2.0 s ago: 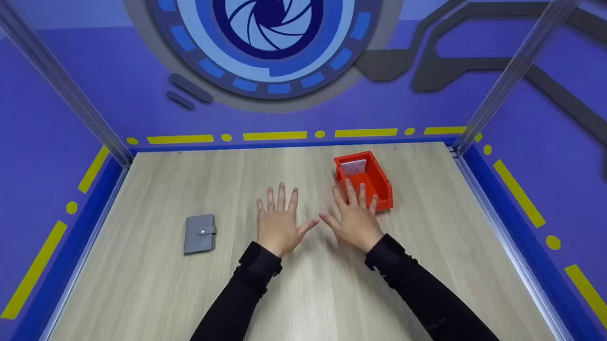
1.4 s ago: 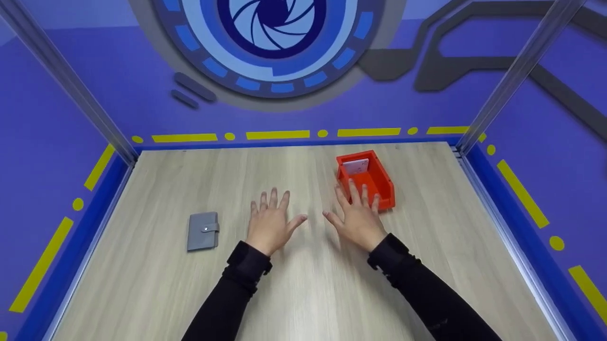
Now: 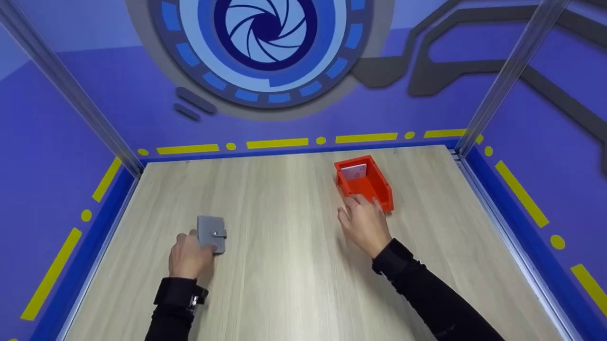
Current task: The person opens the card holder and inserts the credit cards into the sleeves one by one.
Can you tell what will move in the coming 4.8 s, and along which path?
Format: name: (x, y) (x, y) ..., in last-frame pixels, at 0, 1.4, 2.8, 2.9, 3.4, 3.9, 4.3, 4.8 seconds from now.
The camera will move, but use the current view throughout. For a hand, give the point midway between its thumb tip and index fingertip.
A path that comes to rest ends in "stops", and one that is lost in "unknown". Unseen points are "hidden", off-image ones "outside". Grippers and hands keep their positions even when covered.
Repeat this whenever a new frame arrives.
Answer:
grey card holder: (211, 235) (297, 199) (320, 195) (318, 195) (311, 195) (311, 198) stops
left hand: (210, 242) (294, 214) (323, 217) (322, 216) (312, 215) (310, 217) (311, 216) (306, 212)
right hand: (344, 209) (327, 214) (333, 208) (332, 207) (336, 206) (335, 198) (329, 202) (326, 206)

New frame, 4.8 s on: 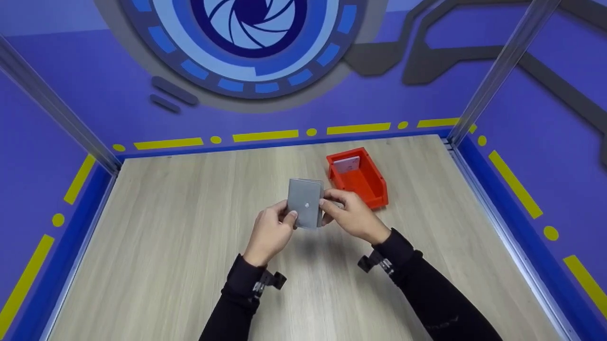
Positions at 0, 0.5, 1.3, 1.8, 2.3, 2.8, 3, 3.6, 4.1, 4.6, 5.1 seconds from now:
grey card holder: (305, 203) (308, 207) (312, 208) (312, 208) (309, 209) (309, 212) (308, 217) (307, 234) stops
left hand: (299, 211) (304, 213) (317, 227) (305, 218) (295, 214) (294, 218) (292, 223) (285, 241) stops
right hand: (320, 204) (322, 208) (322, 215) (325, 211) (330, 212) (332, 215) (333, 218) (333, 228) (335, 223) (331, 224) (330, 226)

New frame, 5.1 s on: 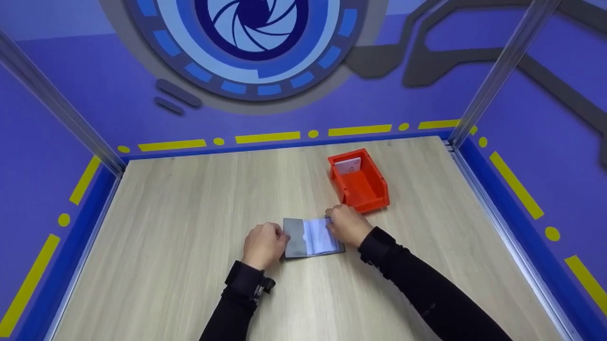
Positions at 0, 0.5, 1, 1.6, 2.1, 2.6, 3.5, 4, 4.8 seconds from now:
right hand: (331, 227) (331, 227) (328, 223) (318, 222) (308, 222) (305, 224) (323, 239) (326, 240) (356, 174)

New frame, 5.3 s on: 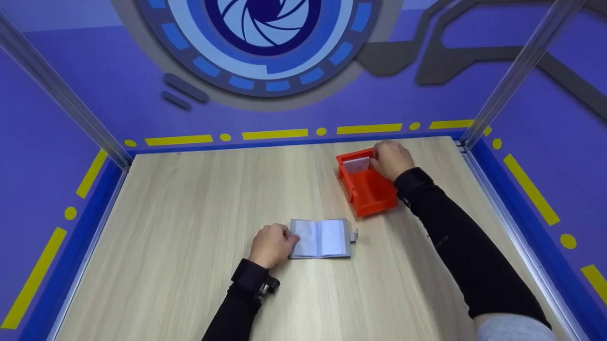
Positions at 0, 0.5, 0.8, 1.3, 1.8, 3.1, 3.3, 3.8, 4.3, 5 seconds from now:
pale pink credit card: (356, 165) (357, 165) (356, 165) (358, 161) (359, 161) (324, 196) (323, 210) (323, 231) (321, 231) (319, 233)
right hand: (376, 165) (373, 157) (371, 155) (372, 155) (373, 156) (340, 210) (339, 224) (340, 242) (337, 244) (334, 249)

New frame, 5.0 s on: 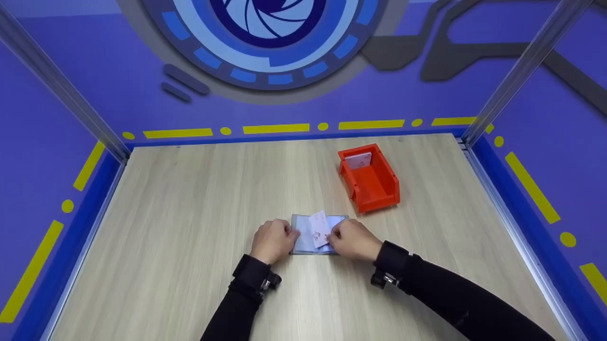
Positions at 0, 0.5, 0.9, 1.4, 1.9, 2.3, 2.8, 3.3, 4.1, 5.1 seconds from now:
pale pink credit card: (321, 229) (319, 230) (316, 230) (312, 231) stops
right hand: (335, 245) (334, 246) (331, 246) (329, 247) (328, 246) (325, 247) (328, 242) (337, 220) (340, 219) (336, 214)

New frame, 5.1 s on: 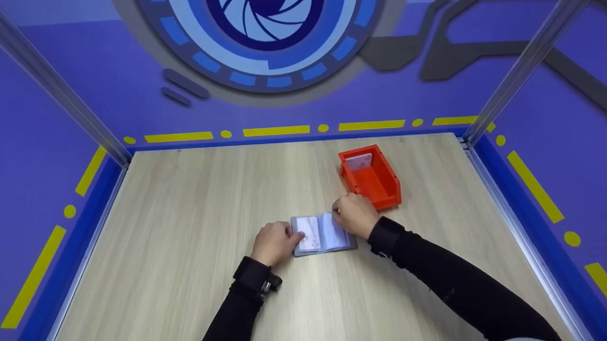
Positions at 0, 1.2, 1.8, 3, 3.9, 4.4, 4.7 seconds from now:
right hand: (337, 216) (315, 217) (307, 222) (353, 171) (376, 156) stops

